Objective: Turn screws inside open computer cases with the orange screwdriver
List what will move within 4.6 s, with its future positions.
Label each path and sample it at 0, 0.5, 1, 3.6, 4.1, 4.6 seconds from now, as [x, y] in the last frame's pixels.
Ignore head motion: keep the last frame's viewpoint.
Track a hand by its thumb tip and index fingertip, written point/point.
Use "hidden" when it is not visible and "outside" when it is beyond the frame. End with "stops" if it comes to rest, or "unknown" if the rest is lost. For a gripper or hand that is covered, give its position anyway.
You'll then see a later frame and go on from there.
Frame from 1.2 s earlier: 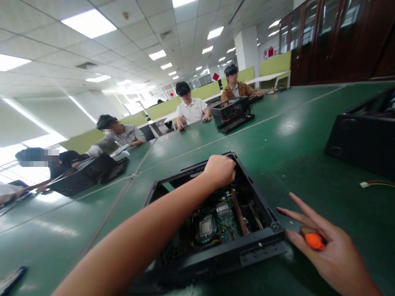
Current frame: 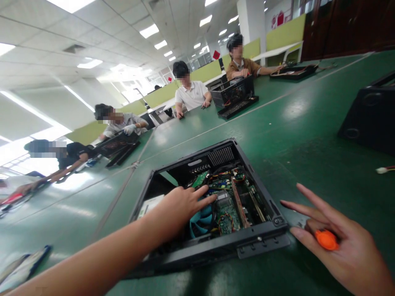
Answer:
orange and black screwdriver: [326, 240] [323, 237] hidden hidden hidden [156, 240]
black computer case with white-labelled power supply: [207, 210] [207, 210] [207, 210] [188, 221] [185, 222] [167, 224]
left hand: [184, 221]/[218, 198] [185, 228]/[222, 205] [186, 230]/[221, 201] [134, 237]/[141, 236] [133, 239]/[142, 236] [127, 245]/[139, 239]

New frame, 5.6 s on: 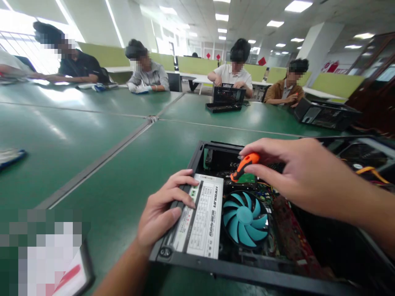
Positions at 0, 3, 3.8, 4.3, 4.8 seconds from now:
orange and black screwdriver: [244, 165] [321, 172] outside outside outside
black computer case with white-labelled power supply: [253, 218] [16, 141] outside stops
black computer case with yellow and red cables: [367, 164] [388, 213] outside [341, 278] [360, 281]
left hand: [185, 210]/[194, 211] [79, 124]/[62, 103] [249, 283]/[249, 235] [262, 176]/[255, 172] [239, 295]/[248, 249]
right hand: [251, 168]/[243, 162] [311, 185]/[320, 179] outside outside outside

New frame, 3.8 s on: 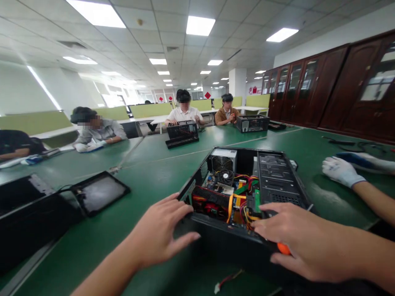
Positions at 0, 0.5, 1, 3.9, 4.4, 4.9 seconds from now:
orange and black screwdriver: [282, 246] [315, 199] [295, 177] [234, 188] [232, 190] [228, 171]
black computer case with yellow and red cables: [244, 201] [239, 210] [245, 206] hidden hidden [214, 189]
left hand: [197, 235]/[197, 214] [196, 179]/[197, 179] [188, 238]/[193, 218] unknown
right hand: [275, 260]/[259, 248] [288, 189]/[297, 175] [280, 180]/[277, 166] [230, 190]/[230, 194] [232, 192]/[226, 193] [226, 174]/[225, 172]

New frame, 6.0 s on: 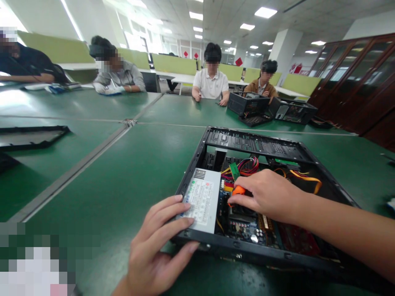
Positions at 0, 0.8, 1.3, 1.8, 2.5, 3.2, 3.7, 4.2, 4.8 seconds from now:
orange and black screwdriver: [238, 192] [230, 179] [300, 216] outside [278, 198] [268, 215] [261, 226] [257, 220] [251, 229]
black computer case with yellow and red cables: [259, 201] [258, 202] [306, 229] hidden hidden hidden hidden hidden hidden
small black CPU fan: [244, 200] [244, 200] [244, 200] [250, 197] hidden hidden [216, 278] [229, 215] [230, 217]
left hand: [189, 237]/[193, 224] [190, 238]/[193, 227] [206, 224]/[206, 205] [248, 217]/[248, 190] unknown
right hand: [231, 201]/[239, 195] [226, 181]/[231, 181] unknown

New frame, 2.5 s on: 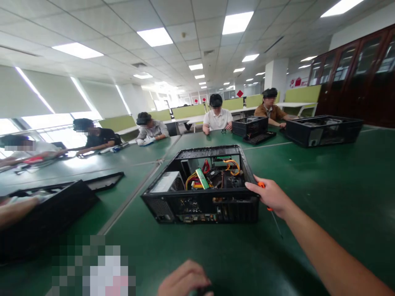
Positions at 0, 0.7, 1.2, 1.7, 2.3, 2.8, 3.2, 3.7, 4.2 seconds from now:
orange and black screwdriver: [265, 196] [263, 213] [262, 225] [262, 223] [257, 231] [251, 220] [248, 224] [233, 206] [232, 212]
black computer case with yellow and red cables: [204, 187] [118, 225] [78, 242] stops
small black CPU fan: hidden hidden [226, 268] [238, 222] [239, 224] [237, 222] [237, 225] hidden hidden

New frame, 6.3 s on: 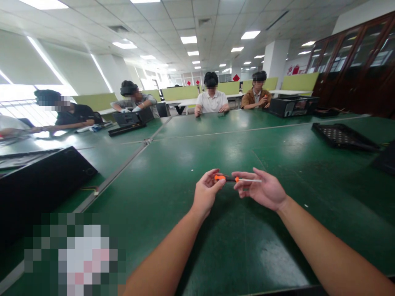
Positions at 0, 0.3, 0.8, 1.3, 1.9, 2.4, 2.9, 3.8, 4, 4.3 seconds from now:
orange and black screwdriver: [230, 178] [239, 200] [226, 186] [237, 190] [236, 181] [242, 180] [234, 186] [246, 174] [246, 177] [249, 175]
left hand: [226, 181]/[221, 172] [245, 208]/[243, 204] [233, 188]/[229, 186] [240, 196]/[239, 193] [225, 178]/[229, 181] [243, 199]/[244, 197] [225, 180]/[223, 191] [238, 197]/[235, 193] [230, 185]/[228, 183] [234, 191]/[233, 194]
right hand: [251, 170]/[233, 178] [247, 188]/[230, 182] [242, 187]/[238, 184] [239, 189]/[235, 185] [236, 189]/[234, 179] [237, 187]/[237, 179] [239, 191]/[239, 187] [248, 174]/[250, 165] [247, 175]/[248, 166] [248, 176]/[249, 162]

